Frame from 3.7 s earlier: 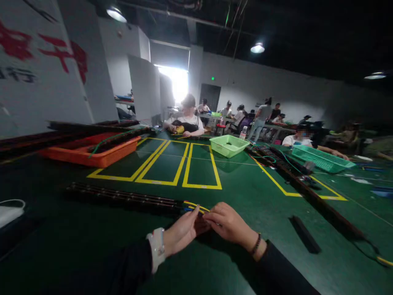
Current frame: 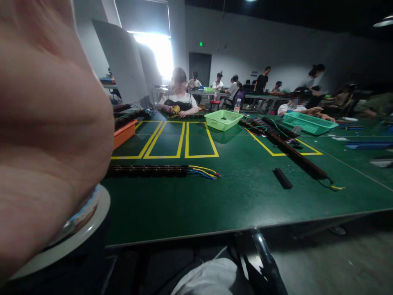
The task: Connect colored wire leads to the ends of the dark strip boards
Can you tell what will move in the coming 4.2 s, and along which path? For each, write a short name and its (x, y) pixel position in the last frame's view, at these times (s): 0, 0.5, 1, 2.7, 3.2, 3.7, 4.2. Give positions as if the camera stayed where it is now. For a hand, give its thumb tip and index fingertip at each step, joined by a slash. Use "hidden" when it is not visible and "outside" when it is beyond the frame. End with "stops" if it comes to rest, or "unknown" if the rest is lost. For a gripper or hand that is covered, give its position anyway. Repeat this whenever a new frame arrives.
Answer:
dark strip board with yellow and blue leads: (144, 170) (144, 170) (144, 170) hidden (224, 121) stops

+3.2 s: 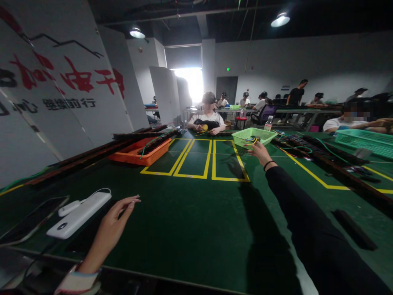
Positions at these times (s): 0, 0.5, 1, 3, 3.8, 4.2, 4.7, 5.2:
dark strip board with long green wire and white zip tie: (154, 143) (154, 143) (154, 143) hidden (181, 158) (194, 191) (190, 194) (183, 191)
left hand: (135, 205)/(138, 200) (148, 215)/(151, 206) (152, 220)/(153, 210) unknown
right hand: (251, 146)/(251, 142) (232, 175)/(229, 171) (232, 175)/(229, 171) (231, 173)/(229, 170) (243, 163)/(240, 164) (241, 169)/(236, 170) (246, 203)/(245, 204) (237, 202)/(238, 203)

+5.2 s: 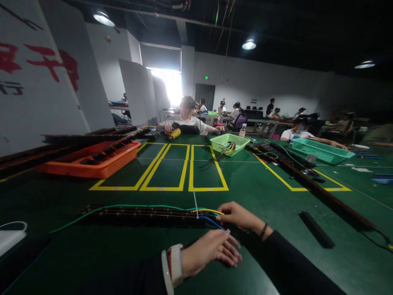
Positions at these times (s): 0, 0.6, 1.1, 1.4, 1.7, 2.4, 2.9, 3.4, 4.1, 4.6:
dark strip board with long green wire and white zip tie: (150, 216) (149, 213) (139, 215) (142, 216) (141, 216) (143, 216) (142, 215) (140, 217) (137, 211) (135, 211)
left hand: (231, 229)/(239, 247) (215, 214)/(227, 222) (211, 212)/(222, 218) (212, 212)/(223, 218) (213, 213)/(223, 219) (211, 211)/(220, 218) (211, 211)/(225, 220) (211, 211)/(224, 217) (206, 202)/(216, 209) (204, 202)/(210, 206)
right hand: (218, 220)/(218, 221) (218, 214)/(214, 215) (211, 220)/(208, 218) (212, 218)/(214, 224) (213, 217)/(212, 220) (218, 215)/(214, 210) unknown

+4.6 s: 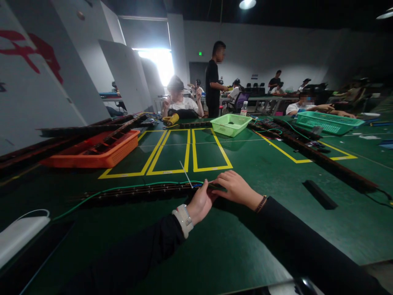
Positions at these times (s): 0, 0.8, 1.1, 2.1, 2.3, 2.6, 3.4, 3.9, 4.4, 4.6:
left hand: (209, 179)/(214, 182) (208, 179)/(216, 182) (208, 178)/(216, 183) (211, 180)/(218, 185) (210, 180)/(217, 185) (210, 180)/(218, 184) (209, 180)/(219, 187) (208, 179)/(219, 184) (216, 181)/(226, 194) (221, 185)/(227, 197)
right hand: (213, 193)/(212, 185) (223, 177)/(217, 179) (220, 180)/(215, 179) (220, 178)/(218, 178) (221, 182)/(219, 182) (221, 184)/(219, 184) (223, 181)/(222, 182) (220, 188)/(216, 183) (223, 184)/(216, 185) (222, 186)/(221, 191)

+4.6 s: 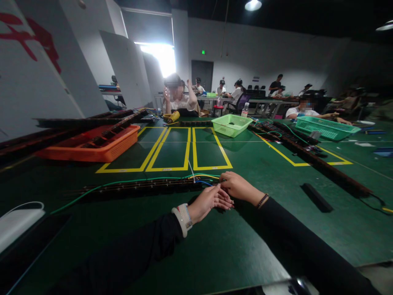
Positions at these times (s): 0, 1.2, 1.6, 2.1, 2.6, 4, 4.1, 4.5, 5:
dark strip board with long green wire and white zip tie: (144, 185) (144, 187) (145, 186) (144, 187) (143, 186) (146, 185) (147, 185) (153, 186) (157, 185)
black smartphone: (36, 246) (36, 246) (36, 246) (36, 246) (36, 246) (36, 246) (36, 246) (36, 246) (25, 250)
left hand: (222, 184)/(228, 197) (224, 186)/(228, 196) (224, 186)/(228, 195) (225, 186)/(228, 195) (223, 185)/(228, 194) (225, 185)/(228, 194) (225, 184)/(228, 194) (213, 189)/(217, 198) (30, 266)/(14, 246)
right hand: (223, 186)/(221, 190) (213, 185)/(213, 183) stops

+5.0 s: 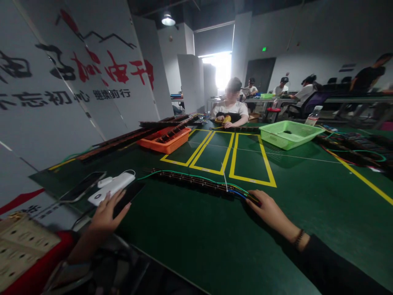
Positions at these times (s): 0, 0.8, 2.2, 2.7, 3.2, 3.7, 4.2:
black smartphone: (127, 196) (131, 193) hidden (124, 201) (127, 205) stops
left hand: (128, 205)/(124, 191) (136, 196)/(128, 188) unknown

